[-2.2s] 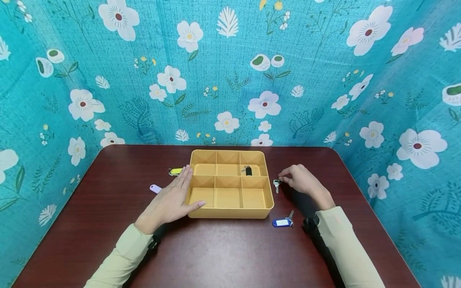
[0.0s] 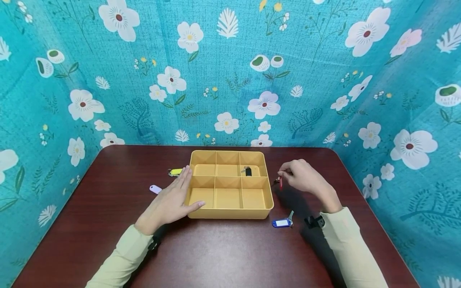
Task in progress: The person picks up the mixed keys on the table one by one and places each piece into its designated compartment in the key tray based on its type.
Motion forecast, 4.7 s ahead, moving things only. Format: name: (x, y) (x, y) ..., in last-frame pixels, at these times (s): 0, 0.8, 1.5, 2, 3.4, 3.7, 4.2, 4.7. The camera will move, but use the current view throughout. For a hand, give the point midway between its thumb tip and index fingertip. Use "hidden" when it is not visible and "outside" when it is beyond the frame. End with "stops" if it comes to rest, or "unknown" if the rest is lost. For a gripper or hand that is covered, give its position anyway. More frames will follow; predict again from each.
key with red tag: (279, 182) (280, 179) (280, 177) (278, 177) (265, 179) (260, 180) (257, 181) (254, 183)
right hand: (284, 175) (285, 174) (284, 172) (281, 172) (269, 173) (266, 174) (262, 175) (257, 176)

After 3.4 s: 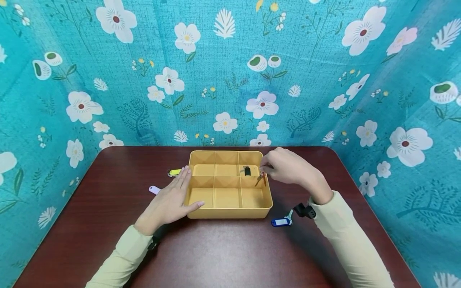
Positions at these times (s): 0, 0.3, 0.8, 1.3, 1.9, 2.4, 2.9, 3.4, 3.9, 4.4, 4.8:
key with red tag: (263, 178) (259, 179) (255, 180) (252, 182) (250, 185) (248, 187) (247, 189) (247, 190) (248, 191) (249, 192) (252, 198)
right hand: (267, 173) (264, 173) (260, 174) (256, 176) (256, 174) (254, 177) (252, 181) stops

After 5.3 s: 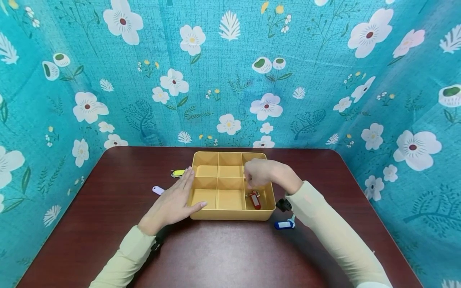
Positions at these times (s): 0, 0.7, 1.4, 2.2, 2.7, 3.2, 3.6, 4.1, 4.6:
right hand: (257, 184) (262, 189) (265, 189) (284, 192) (288, 202) (293, 217) (293, 218) stops

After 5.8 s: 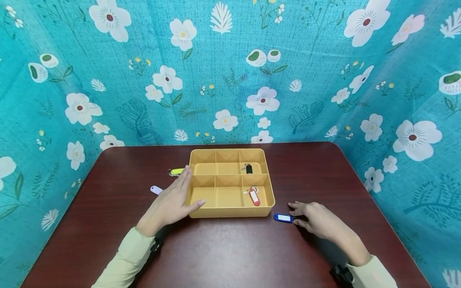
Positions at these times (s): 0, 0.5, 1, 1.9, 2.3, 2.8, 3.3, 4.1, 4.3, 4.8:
key with blue tag: (285, 218) (286, 215) (287, 213) (286, 210) (289, 207) (292, 209) (290, 201) (287, 189) (290, 185) (287, 180)
right hand: (296, 219) (298, 221) (299, 222) (298, 217) (299, 213) (300, 207) (299, 199) (296, 187) (298, 184) (295, 177)

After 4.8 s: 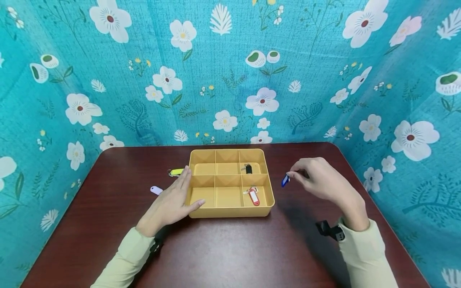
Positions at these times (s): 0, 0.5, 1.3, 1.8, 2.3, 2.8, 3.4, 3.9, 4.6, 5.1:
key with blue tag: (286, 180) (282, 179) (274, 174) (268, 171) (264, 168) (258, 163) (253, 159) (247, 158) (241, 155) (236, 155)
right hand: (294, 178) (289, 176) (281, 171) (274, 167) (269, 164) (264, 158) (258, 153) (254, 153) (248, 149) (243, 148)

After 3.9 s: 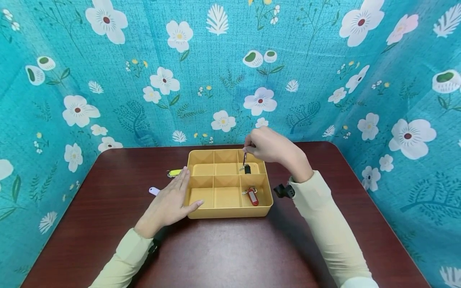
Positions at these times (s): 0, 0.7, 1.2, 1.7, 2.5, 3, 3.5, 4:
key with blue tag: (245, 158) (238, 155) (234, 156) (229, 156) (224, 157) (223, 157) (220, 158) (219, 161)
right hand: (251, 153) (246, 149) (240, 148) (235, 147) (229, 148) (228, 148) (223, 150) (221, 154)

